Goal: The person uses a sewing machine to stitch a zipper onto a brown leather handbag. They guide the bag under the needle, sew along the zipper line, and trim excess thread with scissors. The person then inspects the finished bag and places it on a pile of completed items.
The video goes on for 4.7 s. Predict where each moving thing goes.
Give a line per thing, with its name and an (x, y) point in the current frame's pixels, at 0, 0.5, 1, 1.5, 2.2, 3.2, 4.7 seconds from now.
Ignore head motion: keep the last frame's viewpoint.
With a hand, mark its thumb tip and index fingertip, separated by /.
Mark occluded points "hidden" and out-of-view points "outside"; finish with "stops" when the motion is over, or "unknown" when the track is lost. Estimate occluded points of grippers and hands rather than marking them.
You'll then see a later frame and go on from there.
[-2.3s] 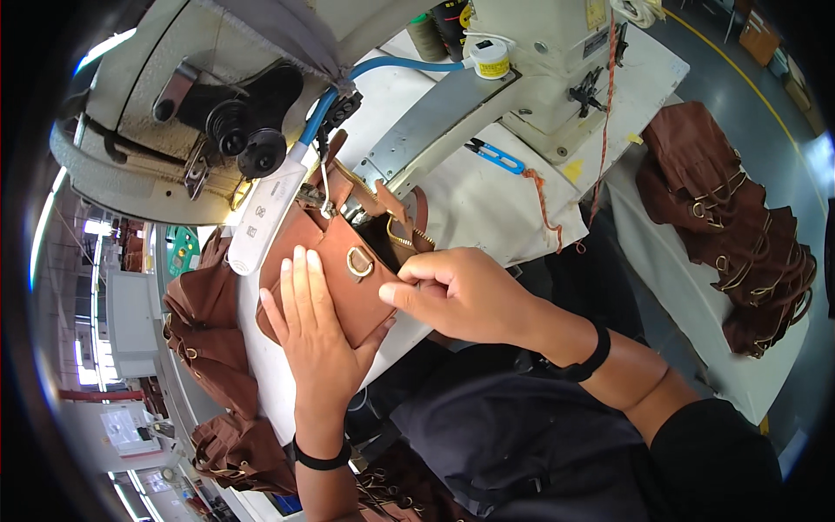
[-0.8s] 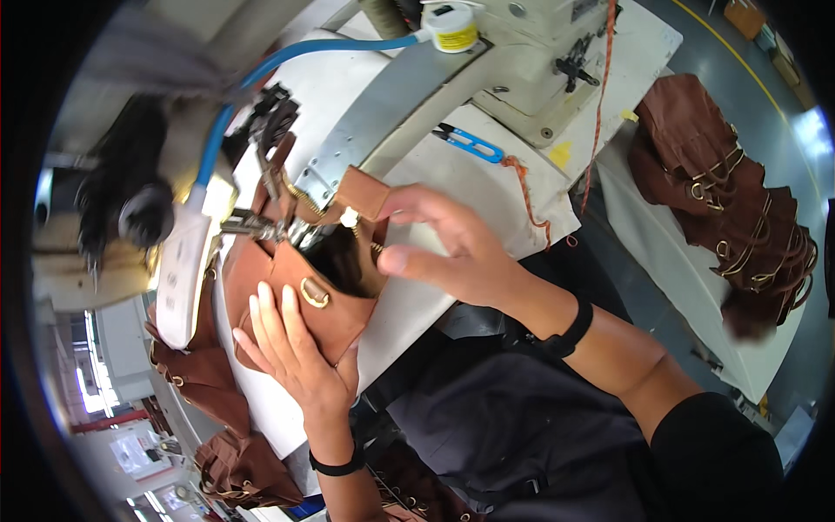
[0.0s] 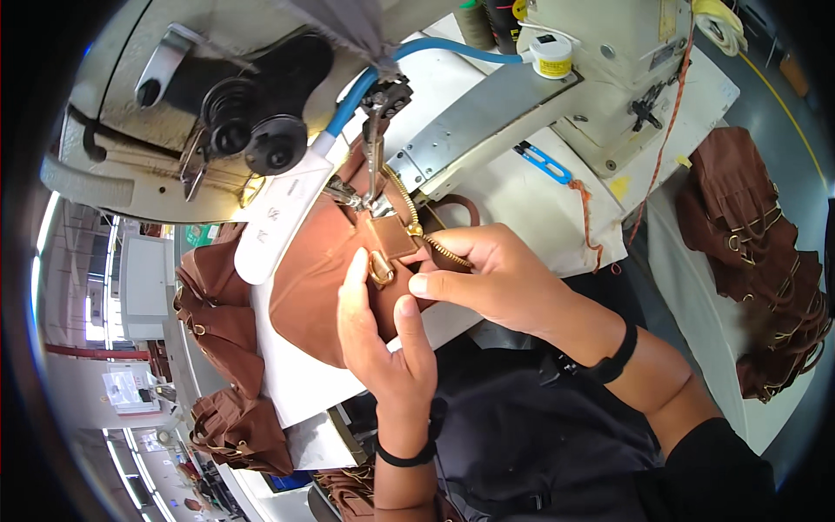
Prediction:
brown leather handbag with zipper: (346, 268) (352, 264) (347, 257) (336, 281) (330, 274) (344, 249) (346, 249)
left hand: (404, 293)/(360, 259) (408, 275)/(371, 251) (385, 287)/(364, 257) (396, 280)/(376, 255) (389, 251)/(372, 251) (367, 234)/(362, 231) (401, 274)/(376, 246)
right hand: (413, 282)/(404, 282) (456, 194)/(413, 239) (409, 285)/(387, 264) (421, 274)/(397, 261) (407, 249)/(387, 241) (391, 230)/(398, 246) (404, 260)/(406, 259)

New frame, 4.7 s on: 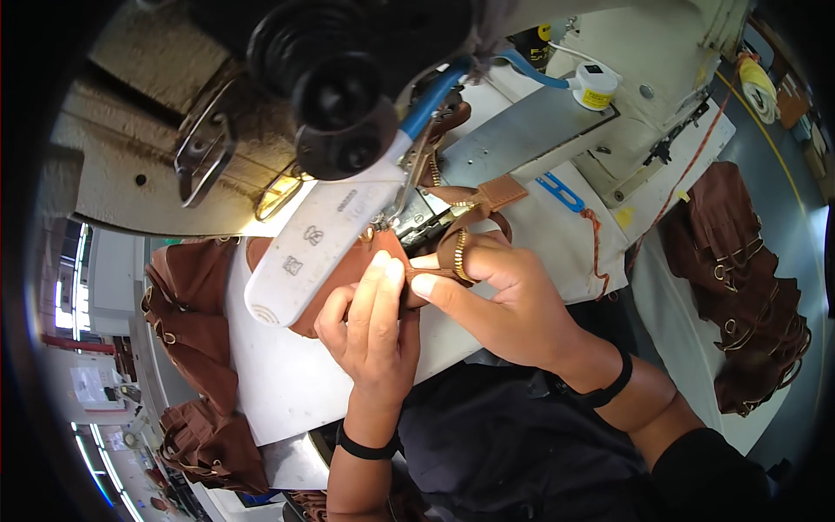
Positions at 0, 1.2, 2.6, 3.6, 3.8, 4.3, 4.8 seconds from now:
brown leather handbag with zipper: (352, 268) (345, 260) (307, 225) (310, 231) (311, 222) stops
left hand: (404, 295)/(389, 266) (380, 284)/(383, 245) (388, 279)/(403, 242) (385, 275)/(399, 234) (390, 283)/(400, 248) (394, 284)/(397, 251) (377, 267)/(399, 233)
right hand: (426, 285)/(424, 283) (417, 214)/(439, 234) (437, 228)/(424, 203) (490, 216)/(470, 159) unknown

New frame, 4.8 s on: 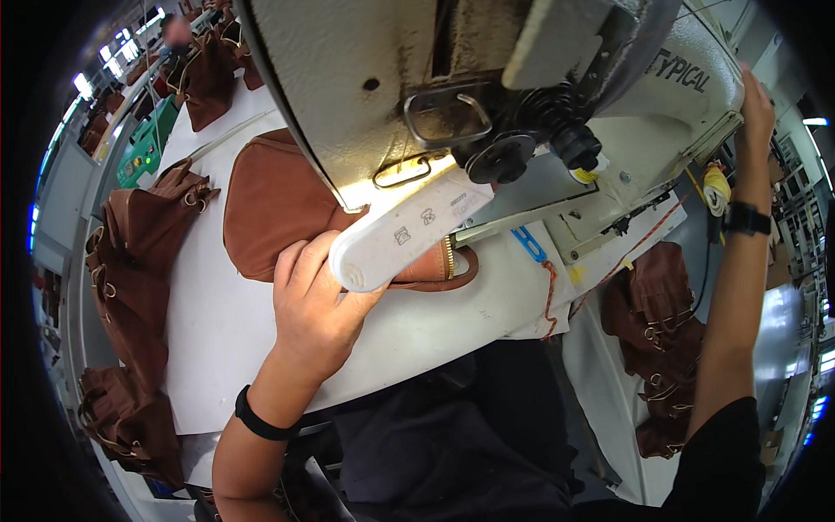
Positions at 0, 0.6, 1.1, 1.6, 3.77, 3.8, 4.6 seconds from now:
brown leather handbag with zipper: (307, 209) (301, 220) (290, 225) (294, 222) (296, 221) (293, 222) (298, 211)
sewing machine handwheel: (740, 91) (737, 105) (738, 109) (742, 106) (740, 106) (738, 102) (736, 99)
left hand: (361, 273)/(399, 245) (360, 269)/(397, 242) (362, 272)/(398, 245) (364, 270)/(402, 241) (354, 279)/(384, 256) (354, 280)/(384, 257) (361, 279)/(392, 247)
right hand: (742, 63)/(734, 61) (743, 100)/(725, 97) (743, 106)/(719, 99) (730, 112)/(723, 104) (743, 106)/(720, 101) (747, 100)/(725, 96) (739, 95)/(729, 95)

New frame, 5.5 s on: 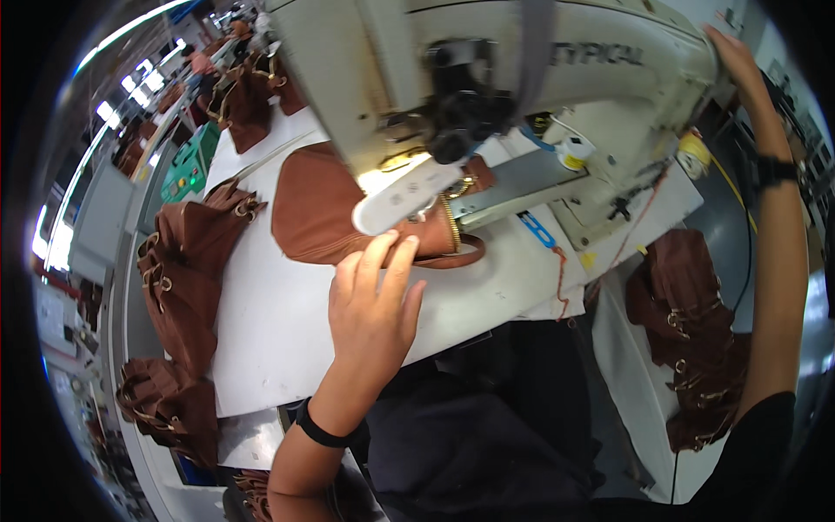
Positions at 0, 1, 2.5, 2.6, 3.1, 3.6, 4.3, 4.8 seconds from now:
brown leather handbag with zipper: (342, 211) (442, 189) (376, 183) (360, 185) (358, 188) (361, 190) (412, 219) (423, 242)
sewing machine handwheel: (715, 57) (708, 62) (708, 62) (689, 50) (698, 58) (713, 69) (712, 73) (714, 76)
left hand: (414, 287)/(410, 238) (403, 234)/(398, 206) (397, 260)/(412, 235) (391, 266)/(405, 240) (387, 267)/(401, 241) (389, 263)/(406, 236) (386, 259)/(408, 229) (382, 266)/(407, 237)
right hand: (705, 22)/(704, 30) (472, 207)/(471, 190) (709, 0)/(708, 2) (678, 16)/(676, 28) (714, 29)/(705, 32) (731, 55)/(716, 61) (725, 72)/(711, 71) (730, 75)/(711, 74)

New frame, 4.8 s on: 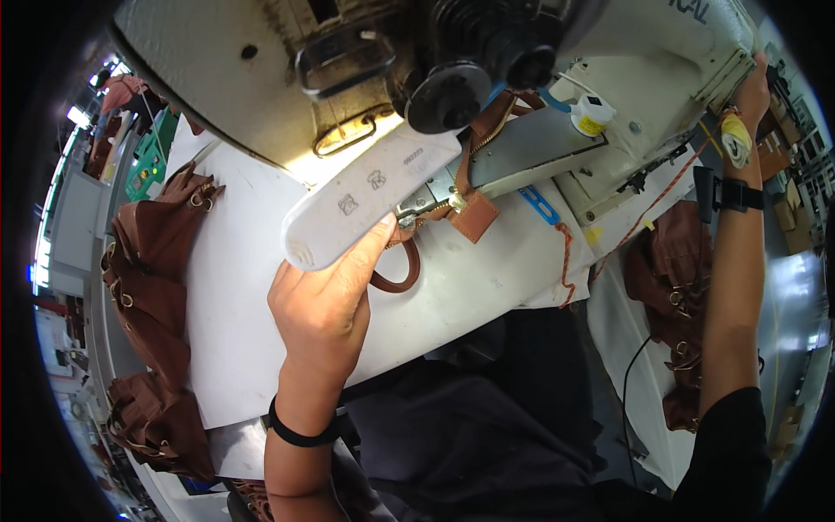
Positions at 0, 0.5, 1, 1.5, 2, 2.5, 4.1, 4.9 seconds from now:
brown leather handbag with zipper: (404, 228) (410, 230) (406, 221) (376, 216) (428, 215) (339, 186) (313, 126) (296, 127)
sewing machine handwheel: (755, 57) (758, 60) (752, 48) (758, 48) (758, 48) (758, 48) (748, 29) (748, 46)
left hand: (355, 260)/(384, 223) (353, 258)/(378, 226) (362, 251)/(376, 226) (368, 248)/(373, 224) (368, 254)/(379, 234) (372, 253)/(377, 234) (372, 231)/(378, 160) (350, 204)/(370, 172)
right hand: (758, 57)/(734, 50) (755, 66)/(726, 55) (752, 24)/(740, 28) (791, 159)/(778, 139) (403, 242)/(389, 257) (406, 232)/(398, 247) outside (748, 21)/(739, 18)

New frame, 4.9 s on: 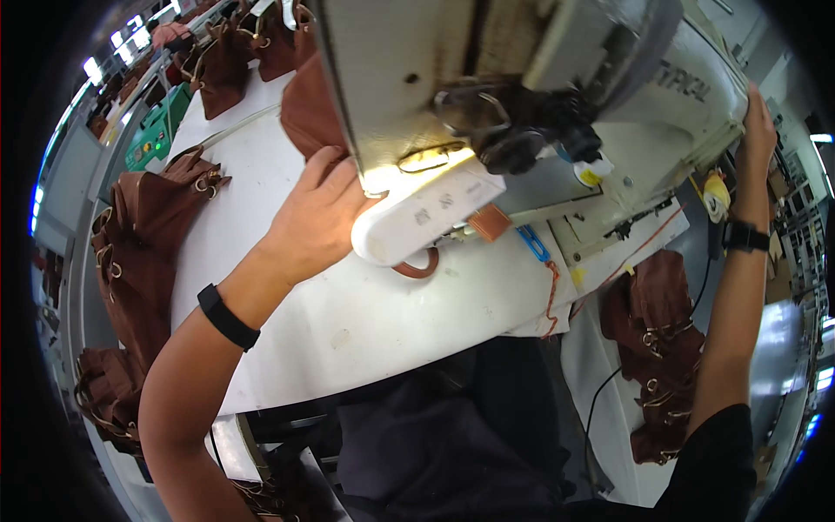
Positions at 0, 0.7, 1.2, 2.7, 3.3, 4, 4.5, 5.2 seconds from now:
brown leather handbag with zipper: (326, 130) (235, 240) (254, 269) (264, 255) (222, 249) (268, 301) (262, 300) (257, 302)
blue thread snips: (534, 243) (534, 243) (534, 243) (408, 280) (507, 237) (508, 238) (513, 247) (520, 246)
sewing machine handwheel: (746, 110) (725, 92) (744, 113) stops
left hand: (364, 215)/(389, 188) (279, 290)/(288, 253) (330, 308)/(314, 295) (330, 305)/(333, 285) (235, 269)/(225, 271) (207, 394)/(186, 397) (157, 343)/(143, 305) (148, 319)/(170, 329)
right hand: (750, 86)/(742, 82) (736, 70)/(724, 69) (711, 224)/(696, 208) (384, 289)/(396, 295) (502, 242)/(511, 228) (501, 242)/(509, 229) (506, 251)/(514, 236) (510, 248)/(518, 234)

